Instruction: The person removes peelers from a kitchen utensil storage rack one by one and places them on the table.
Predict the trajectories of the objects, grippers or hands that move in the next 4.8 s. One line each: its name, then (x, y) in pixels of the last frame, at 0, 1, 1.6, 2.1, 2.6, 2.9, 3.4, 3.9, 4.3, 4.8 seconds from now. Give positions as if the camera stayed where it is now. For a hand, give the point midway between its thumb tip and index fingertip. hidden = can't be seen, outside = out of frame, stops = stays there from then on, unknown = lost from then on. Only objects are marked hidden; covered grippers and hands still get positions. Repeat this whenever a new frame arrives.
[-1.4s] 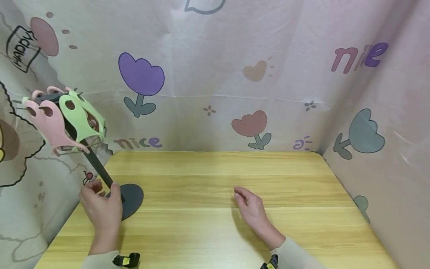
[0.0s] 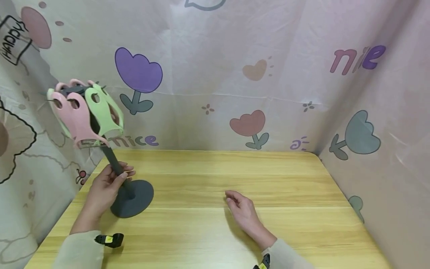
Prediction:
dark gray utensil rack with hanging peelers: (111, 157) (174, 150) (200, 150) (211, 152) stops
light green peeler: (103, 112) (182, 110) (217, 114) (229, 116) stops
left hand: (121, 170) (178, 163) (202, 165) (213, 167) (214, 166) (216, 165) stops
right hand: (222, 197) (221, 195) (220, 192) (216, 188) (209, 188) stops

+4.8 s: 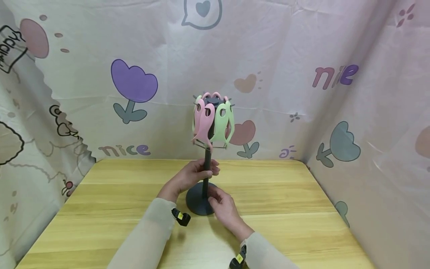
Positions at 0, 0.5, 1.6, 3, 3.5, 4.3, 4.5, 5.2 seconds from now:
right hand: (203, 193) (212, 189) (222, 160) (211, 133) (211, 134) (215, 131) (214, 132) (219, 131)

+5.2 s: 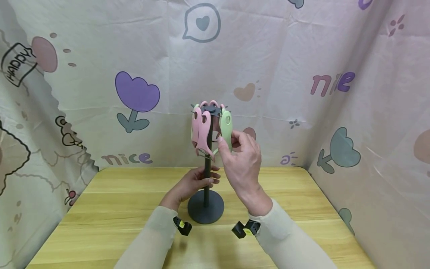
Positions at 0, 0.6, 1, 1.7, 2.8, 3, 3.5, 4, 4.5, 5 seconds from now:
light green peeler: (226, 132) (229, 131) (233, 132) (242, 135) (239, 183) (237, 186) (234, 189) stops
right hand: (219, 138) (223, 136) (226, 137) (234, 139) (236, 183) (233, 187) stops

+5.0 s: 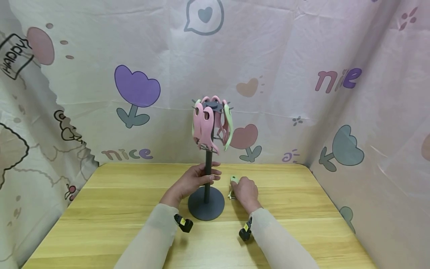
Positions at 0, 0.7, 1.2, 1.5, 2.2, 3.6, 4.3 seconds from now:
light green peeler: (230, 126) (230, 126) (230, 126) (230, 126) (231, 126) (238, 126) (241, 129)
right hand: (232, 187) (236, 155) (232, 132) (225, 128) (225, 130) (232, 129) (234, 133)

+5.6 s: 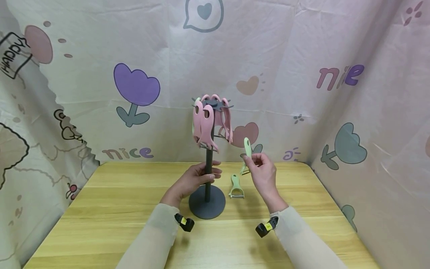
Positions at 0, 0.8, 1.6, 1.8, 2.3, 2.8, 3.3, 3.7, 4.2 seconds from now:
light green peeler: (249, 155) (253, 170) (252, 183) (252, 184) stops
right hand: (244, 159) (248, 173) (249, 186) stops

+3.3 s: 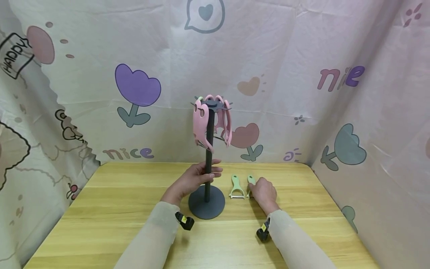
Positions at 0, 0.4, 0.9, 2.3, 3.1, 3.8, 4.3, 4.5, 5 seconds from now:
right hand: (249, 189) (250, 189) (249, 189) (247, 175) (231, 129) (220, 125) (221, 125) (223, 125) (227, 124)

